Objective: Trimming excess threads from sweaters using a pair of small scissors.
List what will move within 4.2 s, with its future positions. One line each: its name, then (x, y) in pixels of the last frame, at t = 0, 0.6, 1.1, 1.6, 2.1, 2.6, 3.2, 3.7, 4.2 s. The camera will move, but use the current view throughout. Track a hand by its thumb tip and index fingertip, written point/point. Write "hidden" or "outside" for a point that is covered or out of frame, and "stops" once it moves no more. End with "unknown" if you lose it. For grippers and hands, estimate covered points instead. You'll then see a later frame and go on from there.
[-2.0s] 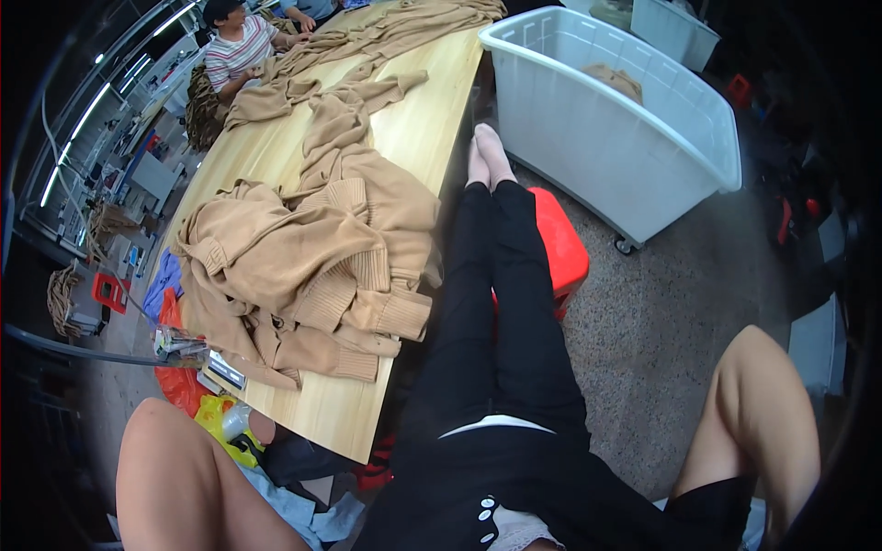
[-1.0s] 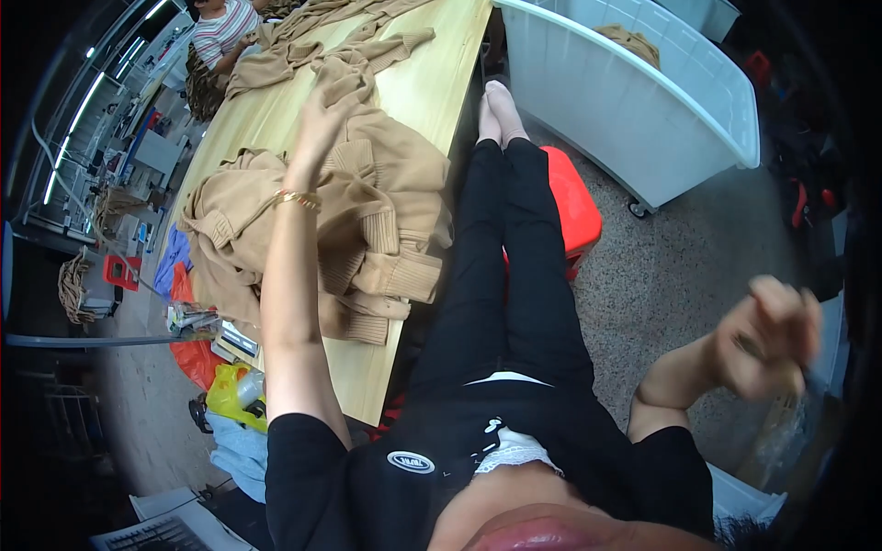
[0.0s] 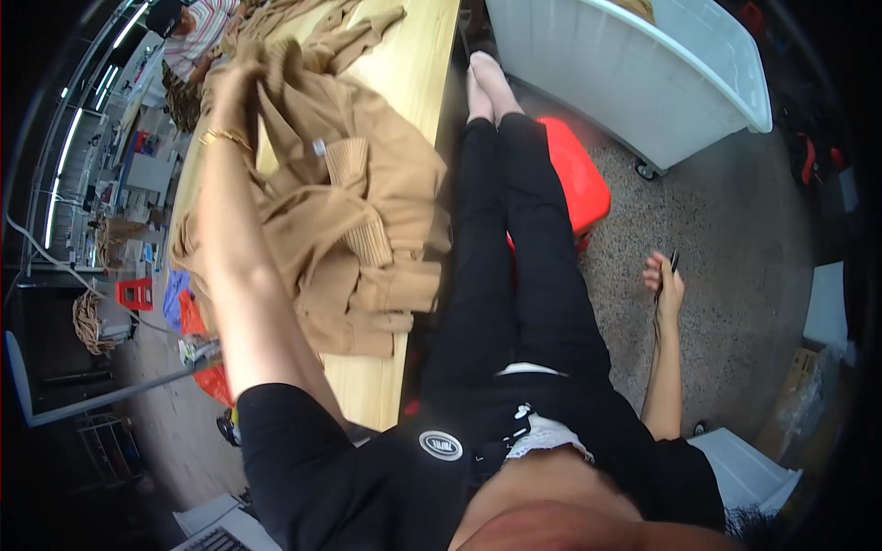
tan knit cardigan: (338, 124) (306, 153) (490, 261) (499, 249) (486, 229) (528, 261) (525, 313) (512, 319) (510, 322)
small black thread snips: (673, 264) (550, 156) (564, 200) (583, 235) (576, 180) (598, 196) (569, 253) (553, 266) (552, 272)
left hand: (257, 65)/(256, 66) (135, 45)/(177, 6) (515, 406)/(524, 381) (520, 361)/(515, 353) (525, 282)/(522, 261) (519, 222)/(519, 182) (500, 315)/(496, 270) (504, 313)/(503, 279) (505, 299)/(501, 276)
right hand: (664, 258)/(653, 253) (525, 167)/(520, 131) (538, 211)/(520, 184) (565, 240)/(555, 226) (555, 180)/(564, 188) (582, 202)/(560, 203) (549, 280)/(536, 287) (532, 278)/(528, 297) (527, 274)/(525, 285)

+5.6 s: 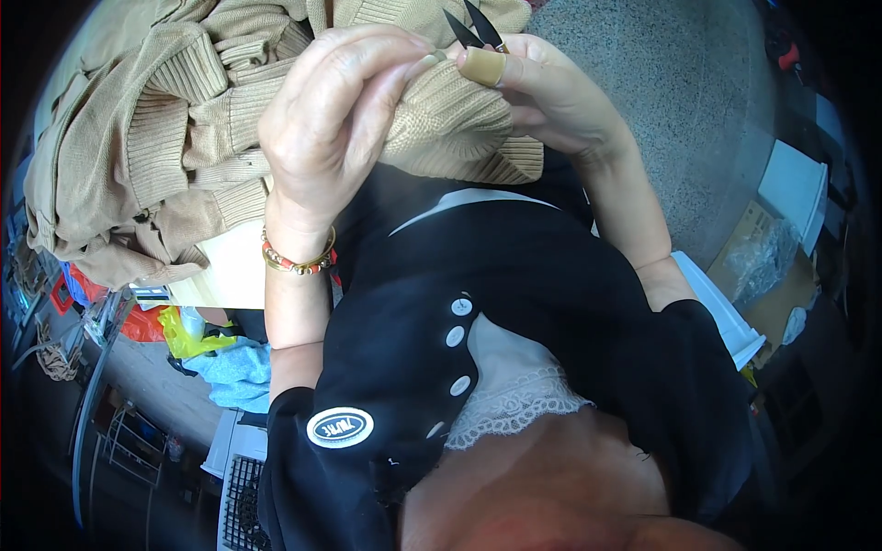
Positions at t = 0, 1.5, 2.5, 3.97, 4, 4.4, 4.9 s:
tan knit cardigan: (444, 113) (461, 124) (468, 134) (477, 82) (477, 82) (476, 84) (474, 97)
small black thread snips: (477, 32) (471, 62) (477, 90) (618, 34) (619, 34) (629, 44) (550, 24)
left hand: (408, 61)/(417, 43) (415, 54)/(415, 42) (437, 72)/(444, 59) (445, 101)/(411, 41) (447, 98)/(414, 42) (434, 71)/(430, 54) (437, 75)/(437, 67)
right hand: (464, 57)/(464, 90) (485, 68)/(466, 26) (510, 72)/(471, 53) (576, 50)/(566, 25) (577, 51)/(567, 25) (591, 65)/(581, 34) (548, 37)/(532, 36)

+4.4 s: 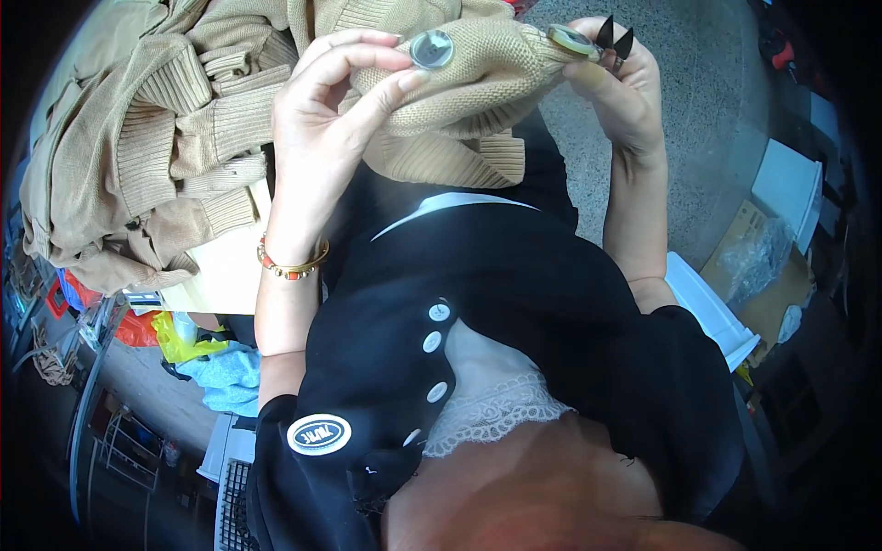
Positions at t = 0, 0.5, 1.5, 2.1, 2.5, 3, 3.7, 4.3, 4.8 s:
tan knit cardigan: (455, 90) (453, 103) (439, 107) (438, 108) (435, 110) (440, 109) (441, 108) (465, 82) (522, 41)
small black thread snips: (613, 45) (534, 27) (453, 50) (447, 48) (441, 46) (447, 43) (505, 43) (679, 89) (789, 121)
left hand: (410, 78)/(406, 61) (413, 83)/(413, 74) (377, 52)/(379, 40) (380, 52)/(381, 39) (381, 43)/(383, 33) (402, 56)/(402, 45) (397, 55)/(406, 33) (478, 89)/(483, 47) (407, 2)/outside
right hand: (573, 68)/(565, 37) (531, 40)/(516, 40) (468, 64)/(465, 26) (464, 53)/(462, 19) (460, 54)/(456, 18) (465, 50)/(460, 18) (465, 60)/(473, 20) (605, 74)/(619, 46) (748, 85)/(743, 59)

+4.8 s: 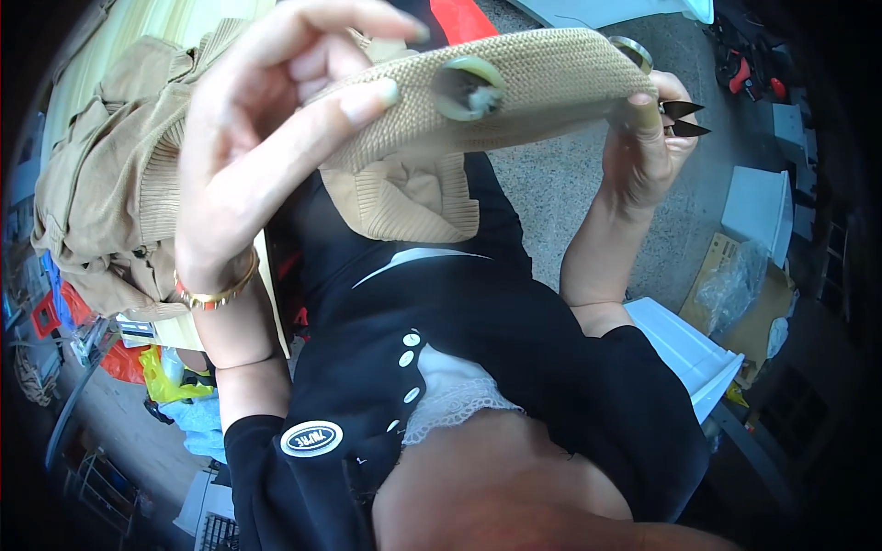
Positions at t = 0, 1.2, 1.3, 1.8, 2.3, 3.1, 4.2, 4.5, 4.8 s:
tan knit cardigan: (441, 117) (404, 175) (397, 176) (398, 182) (401, 178) (405, 179) (394, 180) stops
small black thread snips: (678, 120) (499, 112) (475, 127) (421, 124) (431, 126) (430, 133) (394, 133) stops
left hand: (366, 102)/(381, 50) (359, 148)/(355, 142) (356, 145)/(353, 139) (354, 138)/(363, 129) (371, 146)/(363, 129) (381, 138)/(374, 129) (354, 129)/(352, 120) (355, 129)/(354, 121) (360, 131)/(359, 124)
right hand: (632, 104)/(631, 85) (454, 114)/(453, 97) (425, 137)/(426, 92) (395, 138)/(383, 128) (414, 136)/(400, 112) (410, 134)/(395, 110) (409, 144)/(408, 113) stops

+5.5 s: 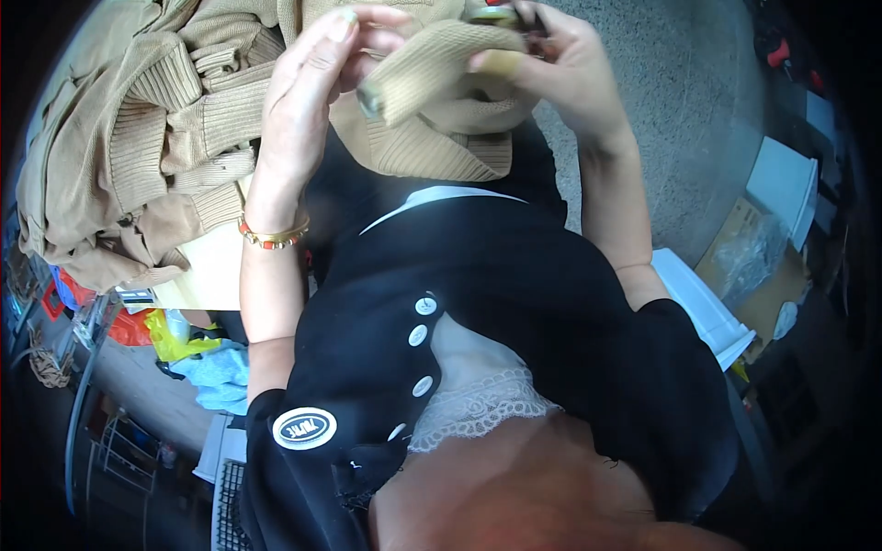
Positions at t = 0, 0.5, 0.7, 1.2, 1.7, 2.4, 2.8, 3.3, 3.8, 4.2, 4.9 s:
tan knit cardigan: (434, 94) (470, 69) (463, 60) (440, 75) (446, 88) (417, 110) (424, 107) (411, 105) stops
small black thread snips: (531, 19) (684, 37) (672, 37) (636, 23) (618, 5) (453, 49) (447, 49) (438, 50) (438, 42) (442, 42) (435, 38)
left hand: (340, 18)/(394, 15) (432, 23)/(447, 24) outside (394, 82)/(389, 17) (405, 87)/(406, 54) (355, 56)/(368, 46) (360, 52)/(377, 44) (337, 36)/(355, 29) (327, 38)/(344, 27) (335, 38)/(352, 31) (350, 28)/(362, 24)
right hand: (478, 65)/(468, 38) (641, 48)/(619, 13) (642, 44)/(612, 8) (606, 36)/(577, 4) outside (418, 69)/(414, 27) (420, 47)/(421, 16) (435, 62)/(443, 27) (436, 52)/(443, 24) (435, 51)/(436, 21) (438, 43)/(440, 15)

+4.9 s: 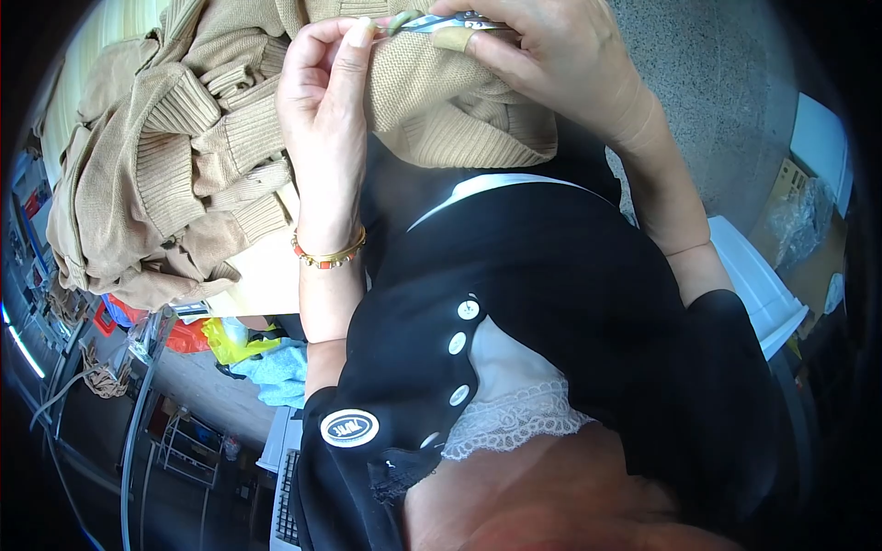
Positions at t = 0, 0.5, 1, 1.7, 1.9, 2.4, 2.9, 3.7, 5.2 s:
tan knit cardigan: (434, 96) (437, 98) (431, 96) (454, 85) (455, 76) (467, 67) (467, 71) (468, 78) (438, 84)
small black thread snips: (448, 23) (446, 27) (504, 39) (502, 18) outside outside outside outside (469, 19)
left hand: (356, 27)/(369, 20) (373, 29)/(376, 27) (314, 20)/outside (346, 9)/outside (356, 15)/outside (413, 74)/(382, 19) (440, 62)/(403, 31) (405, 50)/(402, 38) (371, 32)/(357, 23)
right hand: (452, 28)/outside (445, 35)/(445, 6) (447, 76)/(432, 17) (461, 40)/(451, 14) (495, 1)/outside outside outside outside (473, 36)/(459, 0)

